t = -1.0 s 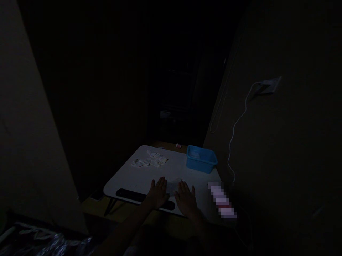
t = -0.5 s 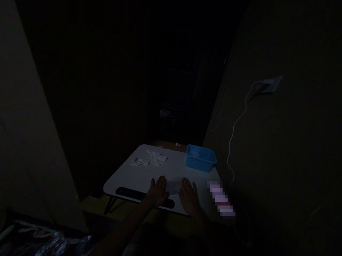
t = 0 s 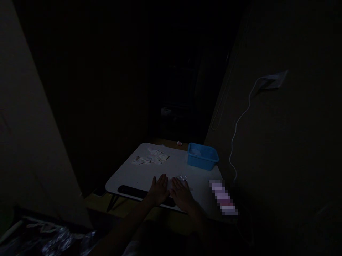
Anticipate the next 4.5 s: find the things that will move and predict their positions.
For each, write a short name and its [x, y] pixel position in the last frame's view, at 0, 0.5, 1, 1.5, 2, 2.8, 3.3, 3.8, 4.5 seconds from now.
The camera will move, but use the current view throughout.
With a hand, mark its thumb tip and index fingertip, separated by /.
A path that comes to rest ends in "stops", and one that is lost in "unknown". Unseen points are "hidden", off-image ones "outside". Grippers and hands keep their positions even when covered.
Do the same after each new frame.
right hand: [171, 189]/[170, 180] [185, 184]/[184, 178] [171, 188]/[170, 180] [182, 184]/[185, 177] [174, 189]/[173, 180] [176, 188]/[175, 179] [174, 190]/[173, 179] [185, 184]/[185, 176] [179, 187]/[178, 178]

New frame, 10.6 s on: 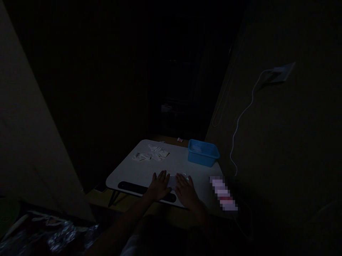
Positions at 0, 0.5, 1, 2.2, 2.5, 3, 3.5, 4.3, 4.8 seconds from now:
clear plastic bag: [173, 181] [176, 182] [178, 183] [181, 185] [180, 187] [180, 187] [179, 185] [180, 185] [179, 182]
left hand: [171, 188]/[170, 175] [169, 186]/[170, 174] [169, 196]/[171, 192] [174, 189]/[178, 189] [174, 192]/[179, 190] [172, 192]/[177, 192] [172, 191]/[177, 191] [173, 188]/[173, 189] [170, 185]/[173, 177]
right hand: [176, 186]/[175, 176] [183, 183]/[183, 175] [189, 181]/[189, 170] [189, 191]/[183, 189] [189, 192]/[183, 190] [187, 191]/[182, 188] [188, 191]/[183, 186] [186, 189]/[185, 192] [185, 186]/[182, 183]

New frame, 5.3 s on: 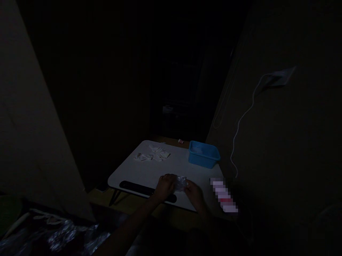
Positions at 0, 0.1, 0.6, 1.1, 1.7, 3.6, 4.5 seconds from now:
left hand: [174, 184]/[178, 178] [177, 185]/[181, 177] [180, 191]/[182, 179] [180, 192]/[181, 180] [180, 191]/[181, 180] [168, 172]/[170, 170] [180, 187]/[181, 178]
right hand: [185, 187]/[184, 180] [185, 188]/[184, 180] [179, 187]/[177, 176] [177, 186]/[177, 177] [178, 186]/[177, 178] [183, 184]/[179, 175] [179, 188]/[180, 177]

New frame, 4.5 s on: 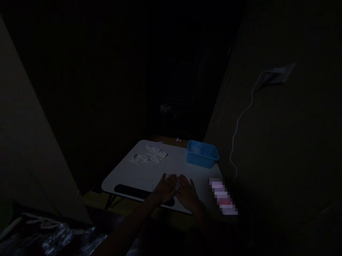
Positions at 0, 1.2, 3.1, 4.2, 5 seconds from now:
left hand: [178, 189]/[179, 179] [171, 180]/[172, 172] [174, 179]/[173, 169] [174, 183]/[177, 176] [174, 187]/[179, 179]

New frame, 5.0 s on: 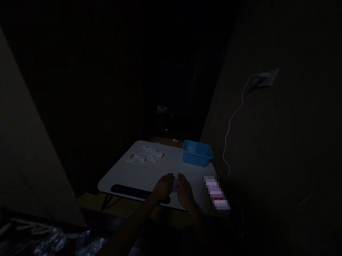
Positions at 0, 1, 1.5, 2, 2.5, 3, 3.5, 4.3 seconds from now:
left hand: [171, 185]/[175, 178] [173, 185]/[176, 179] [165, 174]/[167, 168] [166, 174]/[168, 169] [172, 190]/[176, 179] [172, 187]/[176, 179] [172, 188]/[175, 178] [170, 180]/[173, 171]
right hand: [177, 186]/[177, 175] [180, 194]/[175, 183] [180, 183]/[175, 182] [178, 180]/[176, 172] [171, 187]/[173, 178] [177, 183]/[175, 176] [178, 182]/[178, 182] [182, 188]/[178, 178]

